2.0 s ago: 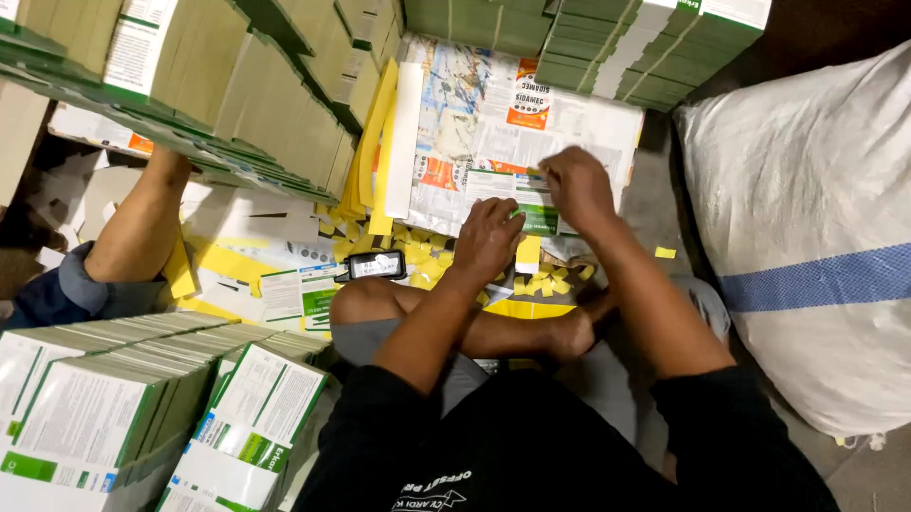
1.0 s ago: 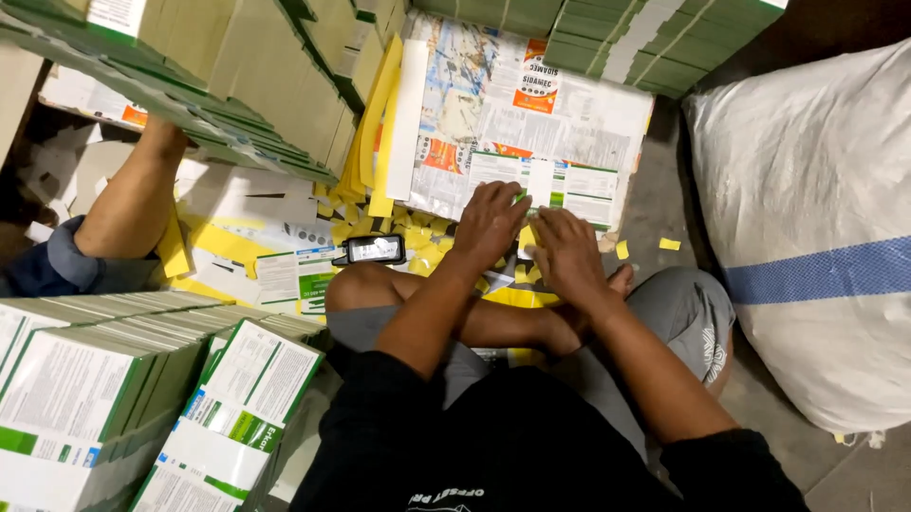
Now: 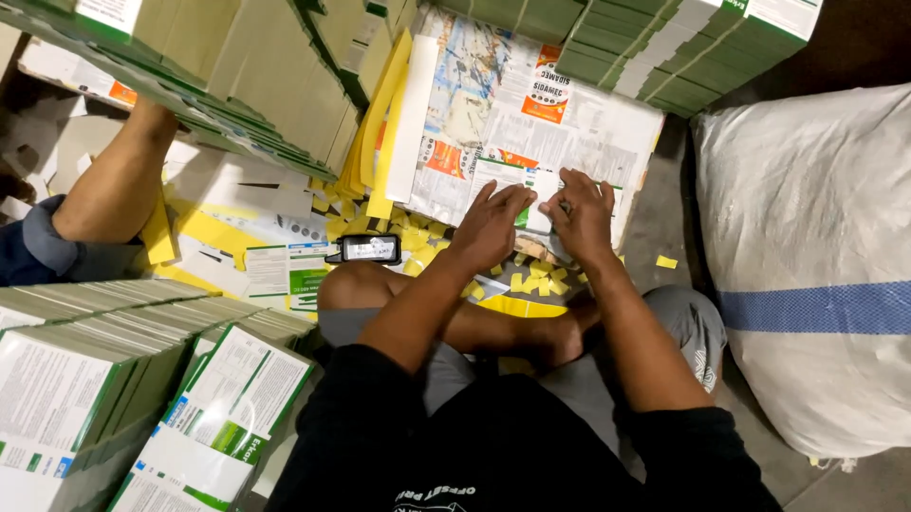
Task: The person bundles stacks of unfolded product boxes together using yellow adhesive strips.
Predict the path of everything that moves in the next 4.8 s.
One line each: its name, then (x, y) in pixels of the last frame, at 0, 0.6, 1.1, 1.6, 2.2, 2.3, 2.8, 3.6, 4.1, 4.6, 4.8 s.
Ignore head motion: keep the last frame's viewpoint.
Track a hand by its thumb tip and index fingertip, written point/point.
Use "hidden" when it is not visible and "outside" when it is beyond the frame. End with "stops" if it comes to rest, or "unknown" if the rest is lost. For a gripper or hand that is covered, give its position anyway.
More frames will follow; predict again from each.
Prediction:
yellow and white adhesive strip: hidden hidden hidden hidden (363, 132) (372, 148) (523, 219) (533, 217) (511, 206) (528, 205) (523, 196)
left hand: (507, 222)/(530, 195) (507, 221)/(528, 197) (415, 229)/(407, 212) (410, 204)/(395, 201) (383, 192)/(384, 192) (386, 194)/(389, 193) (522, 278)/(522, 284) (535, 291)/(525, 294) (535, 293)/(529, 293) (539, 295)/(539, 291) (540, 292)/(539, 287)
right hand: (542, 208)/(552, 204) (539, 203)/(559, 185) (524, 201)/(576, 145) (584, 268)/(603, 234) (585, 263)/(589, 253) (583, 260)/(587, 249) (529, 265)/(523, 266) (536, 267)/(548, 250) (541, 256)/(554, 239) (550, 253)/(564, 246) (552, 251)/(566, 251)

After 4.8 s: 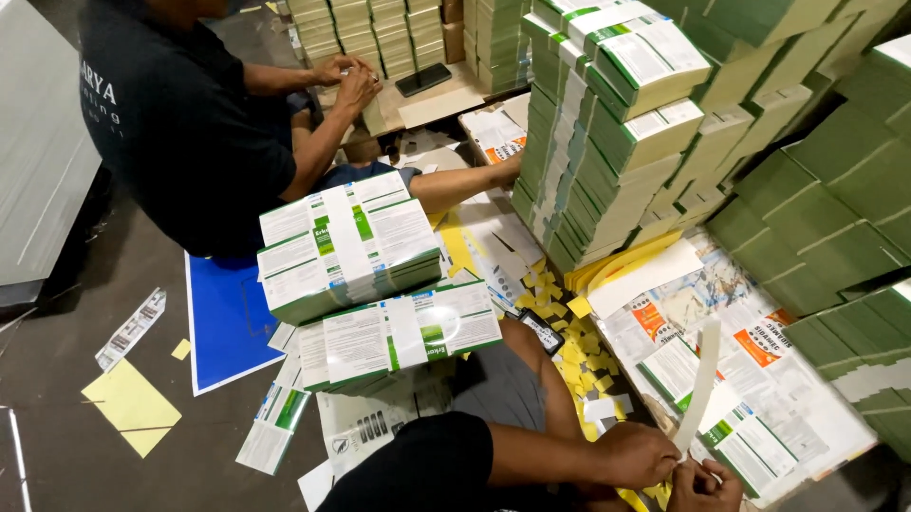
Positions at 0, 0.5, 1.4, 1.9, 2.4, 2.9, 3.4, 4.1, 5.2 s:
yellow and white adhesive strip: (700, 390) (694, 382) (674, 377) (674, 382) (688, 378) (685, 379) (702, 374) (717, 387) (722, 413)
left hand: (672, 465)/(671, 464) (667, 457)/(657, 454) (673, 468)/(662, 464) (677, 455)/(666, 450) (684, 452)/(669, 449) (675, 453)/(668, 448) (671, 447)/(672, 443) (691, 440)/(679, 447) (696, 424)/(688, 430)
right hand: (686, 460)/(700, 472) (673, 456)/(696, 459) (666, 459)/(693, 459) (685, 460)/(703, 470) (680, 454)/(698, 466) (685, 454)/(701, 465) (693, 462)/(697, 452) (700, 457)/(706, 453) (666, 491)/(666, 494)

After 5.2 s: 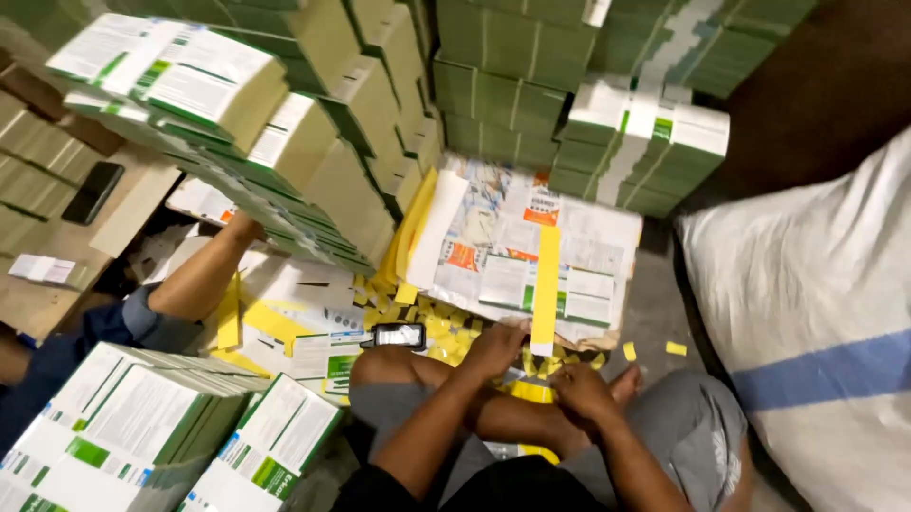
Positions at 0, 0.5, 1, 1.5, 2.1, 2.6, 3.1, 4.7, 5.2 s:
left hand: (525, 323)/(529, 327) (472, 359)/(463, 360) (472, 354)/(462, 357) (474, 354)/(464, 355) (472, 355)/(463, 356) (472, 355)/(464, 356) (472, 356)/(463, 356) (480, 352)/(473, 354) (482, 349)/(473, 353)
right hand: (554, 375)/(557, 375) (622, 206)/(624, 207) (533, 8)/outside (531, 11)/outside (531, 3)/outside (533, 6)/outside outside outside unknown

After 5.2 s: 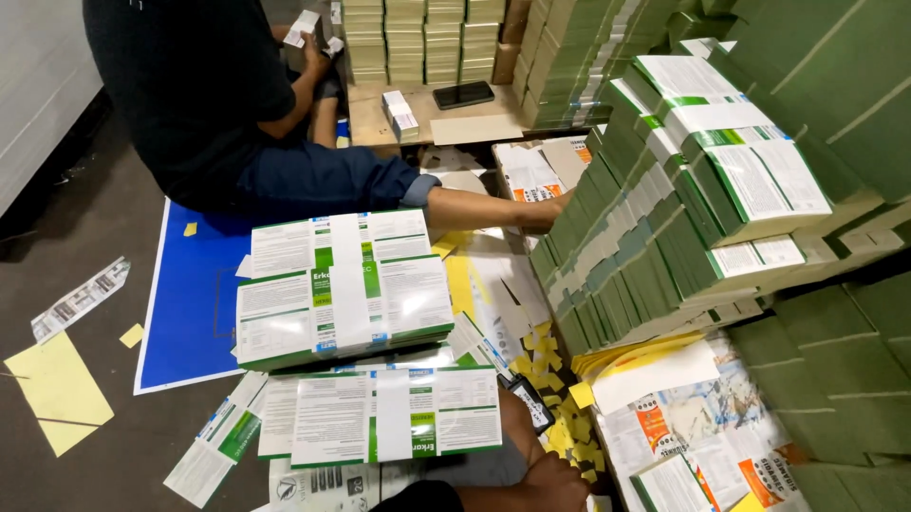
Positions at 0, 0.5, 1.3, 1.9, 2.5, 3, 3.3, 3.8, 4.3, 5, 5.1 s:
left hand: (577, 509)/(564, 499) outside/(563, 504) outside/(563, 503) (568, 511)/(560, 497) outside outside outside outside/(705, 483) outside/(696, 466) (657, 495)/(675, 464) (657, 492)/(677, 467)

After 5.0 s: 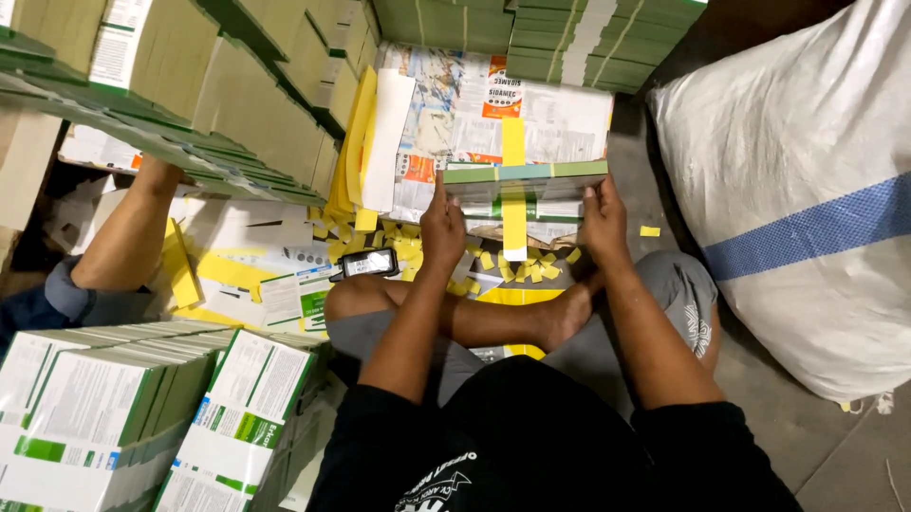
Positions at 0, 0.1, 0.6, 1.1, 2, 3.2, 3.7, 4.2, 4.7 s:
yellow and white adhesive strip: (514, 196) (514, 196) (514, 196) (514, 196) (514, 196) (514, 196) (514, 196) (512, 133) (513, 131)
left hand: (453, 200)/(439, 169) (451, 199)/(440, 170) (446, 198)/(442, 182) (448, 189)/(446, 191) (448, 189)/(445, 190) (468, 189)/(471, 168) (510, 216)/(503, 202) stops
right hand: (588, 188)/(592, 162) (590, 187)/(592, 164) (597, 187)/(594, 177) (592, 187)/(592, 186) (587, 186)/(592, 186) (585, 188)/(601, 174) (592, 171)/(613, 157) (516, 146)/(541, 107) (523, 143)/(535, 125)

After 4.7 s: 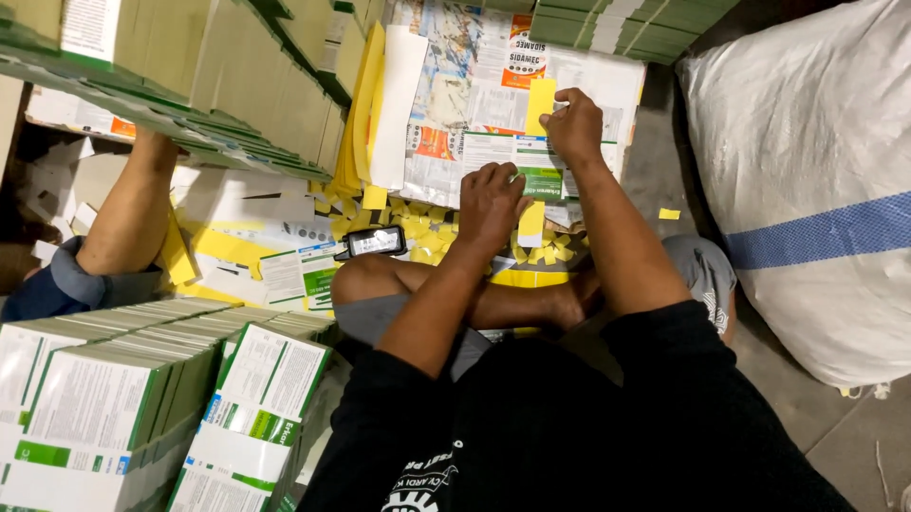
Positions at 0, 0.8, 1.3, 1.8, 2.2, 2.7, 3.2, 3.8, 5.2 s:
yellow and white adhesive strip: (539, 110) (537, 178) (537, 175) (537, 186) (536, 178) (535, 172) (533, 171) (534, 174) (538, 186)
left hand: (529, 204)/(524, 182) (529, 205)/(523, 183) (530, 202)/(523, 181) (517, 205)/(528, 180) (508, 195)/(522, 185) (498, 187)/(511, 159) (497, 186)/(509, 160) (423, 194)/(418, 184) (524, 253)/(524, 254)
right hand: (543, 120)/(557, 100) (543, 183)/(541, 172) (543, 187)/(538, 177) (538, 254)/(537, 222) (539, 199)/(547, 192) (536, 171)/(546, 168) (533, 169)/(544, 163) (524, 155)/(555, 113) (535, 259)/(541, 234)

